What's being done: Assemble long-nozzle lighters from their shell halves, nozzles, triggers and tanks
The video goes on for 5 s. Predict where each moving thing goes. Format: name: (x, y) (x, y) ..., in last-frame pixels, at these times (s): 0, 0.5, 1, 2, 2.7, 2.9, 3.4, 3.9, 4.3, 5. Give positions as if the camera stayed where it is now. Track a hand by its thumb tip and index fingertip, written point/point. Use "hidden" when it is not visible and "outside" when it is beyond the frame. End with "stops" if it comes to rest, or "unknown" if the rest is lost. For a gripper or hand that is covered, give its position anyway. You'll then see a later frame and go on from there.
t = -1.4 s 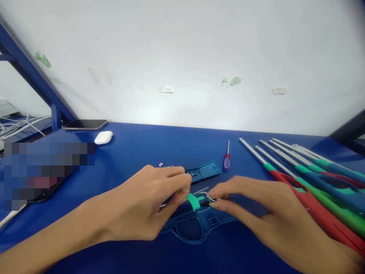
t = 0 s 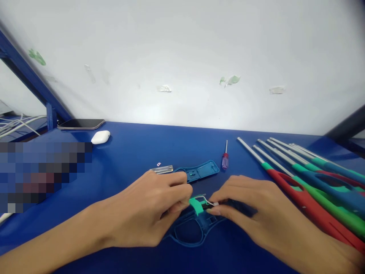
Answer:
green trigger with black igniter: (198, 206) (199, 210) (202, 218) (202, 225) (203, 228) (204, 228) (202, 230) (199, 225) (196, 243) (195, 246)
metal nozzle with green collar: hidden hidden hidden (167, 224) (164, 226) (164, 227) (164, 229) (111, 238) (118, 239) (120, 240)
blue lighter shell half: (200, 226) (201, 227) (199, 231) (198, 240) (200, 244) (201, 246) (200, 251) (198, 244) (195, 257) (195, 261)
left hand: (181, 200)/(169, 215) (184, 201)/(168, 216) (186, 208)/(169, 221) (189, 216)/(201, 225) (193, 223)/(202, 235) (192, 223)/(201, 235) (192, 224)/(204, 234) (180, 217)/(200, 215) (169, 236)/(189, 229) (167, 257)/(180, 243)
right hand: (210, 205)/(212, 211) (208, 212)/(217, 220) (211, 218)/(218, 225) (212, 223)/(216, 231) (213, 224)/(213, 232) (213, 224)/(214, 231) (212, 225)/(212, 233) (211, 236)/(208, 240) (215, 242)/(210, 254) (221, 248)/(212, 253)

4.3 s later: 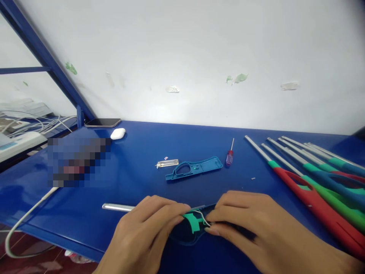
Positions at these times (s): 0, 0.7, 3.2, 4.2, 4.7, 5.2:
green trigger with black igniter: (194, 221) (193, 224) (196, 232) stops
metal nozzle with green collar: (131, 209) (133, 212) (138, 214) stops
blue lighter shell half: (193, 234) (192, 235) (198, 241) (199, 244) stops
left hand: (171, 213)/(188, 210) (170, 231)/(181, 221) (168, 232)/(181, 228) (170, 234)/(180, 227) (164, 247)/(177, 232) (169, 240)/(184, 231)
right hand: (211, 224)/(207, 233) (214, 225)/(208, 232) (216, 226)/(210, 237) (217, 226)/(209, 238) (216, 225)/(210, 240) (215, 226)/(209, 236)

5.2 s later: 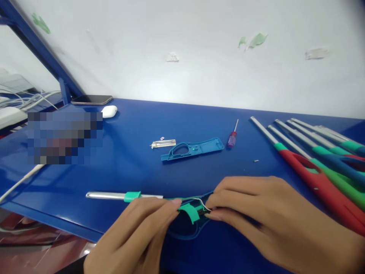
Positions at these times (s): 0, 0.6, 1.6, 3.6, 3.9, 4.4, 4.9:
metal nozzle with green collar: (125, 196) (125, 196) (125, 196) (100, 199) (128, 200) (153, 211) (119, 215)
blue lighter shell half: (195, 224) (196, 226) (196, 228) (196, 218) (193, 215) hidden hidden
left hand: (161, 221)/(178, 213) (167, 207)/(175, 208) (158, 219)/(183, 215) (135, 221)/(159, 201) (139, 202)/(150, 195) (134, 216)/(157, 204) (134, 216)/(160, 207)
right hand: (213, 208)/(205, 217) (213, 206)/(209, 219) (232, 209)/(206, 226) (233, 209)/(189, 216) (225, 211)/(189, 214) unknown

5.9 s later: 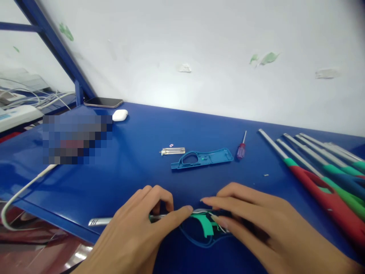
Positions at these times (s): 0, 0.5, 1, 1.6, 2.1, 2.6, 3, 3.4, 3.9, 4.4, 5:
metal nozzle with green collar: (108, 221) (110, 221) (110, 221) (110, 221) (110, 221) (113, 215) (114, 213) (114, 215) (141, 210) (135, 214) (135, 214)
blue lighter shell half: (210, 231) (211, 232) (210, 233) (211, 232) (214, 227) (219, 221) (215, 223) (216, 223) (221, 220) stops
clear gas tank: (173, 151) (173, 151) (173, 151) (173, 151) (173, 151) (173, 151) (173, 151) (173, 151) (173, 151) (174, 149) (244, 161)
left hand: (156, 220)/(191, 208) (156, 227)/(193, 208) (153, 229)/(192, 212) (157, 226)/(190, 213) (159, 226)/(190, 212) (147, 217)/(190, 212) (142, 223)/(187, 209) (162, 220)/(188, 207) (162, 205)/(183, 192) (169, 149)/(170, 148) (195, 134)/(186, 136)
right hand: (223, 216)/(203, 208) (234, 214)/(203, 218) (246, 219)/(206, 218) (236, 215)/(216, 226) (245, 205)/(217, 205) (251, 162)/(239, 156) (229, 212)/(216, 208) (229, 209)/(209, 208) (251, 167)/(238, 162) (252, 170)/(236, 166) (250, 166)/(237, 157)

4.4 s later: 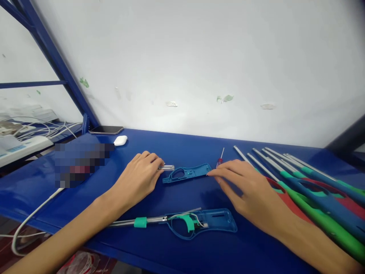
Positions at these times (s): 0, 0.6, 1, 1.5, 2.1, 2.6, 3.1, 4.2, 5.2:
clear gas tank: (165, 167) (214, 173) (208, 182) (212, 178) (216, 176) (217, 175) (212, 182) (208, 188) (211, 204)
small white plastic clip: (163, 164) (163, 164) (171, 165) (182, 168) (199, 171) (199, 170) (196, 172) (194, 177) (203, 203)
left hand: (162, 167)/(162, 167) (181, 155)/(175, 156) (168, 165)/(163, 164) (196, 167)/(192, 171) (199, 171)/(199, 176) (199, 172)/(195, 170) (195, 172)/(190, 174) (184, 177)/(176, 182) (194, 202)/(193, 209)
right hand: (219, 179)/(208, 177) (217, 176)/(209, 170) (213, 184)/(203, 180) (214, 178)/(203, 174) (212, 180)/(205, 174) (212, 180)/(206, 172) (206, 185)/(202, 178) (199, 194)/(195, 184) (215, 206)/(209, 204)

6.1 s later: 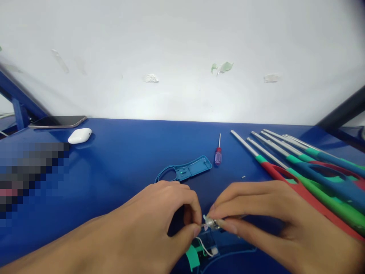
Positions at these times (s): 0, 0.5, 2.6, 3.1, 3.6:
clear gas tank: (219, 223) (217, 225) (223, 239) (228, 238) (225, 238)
right hand: (224, 236)/(208, 224) (215, 223)/(199, 222) (235, 246)/(213, 241) (229, 248)/(222, 244) (228, 230)/(223, 244)

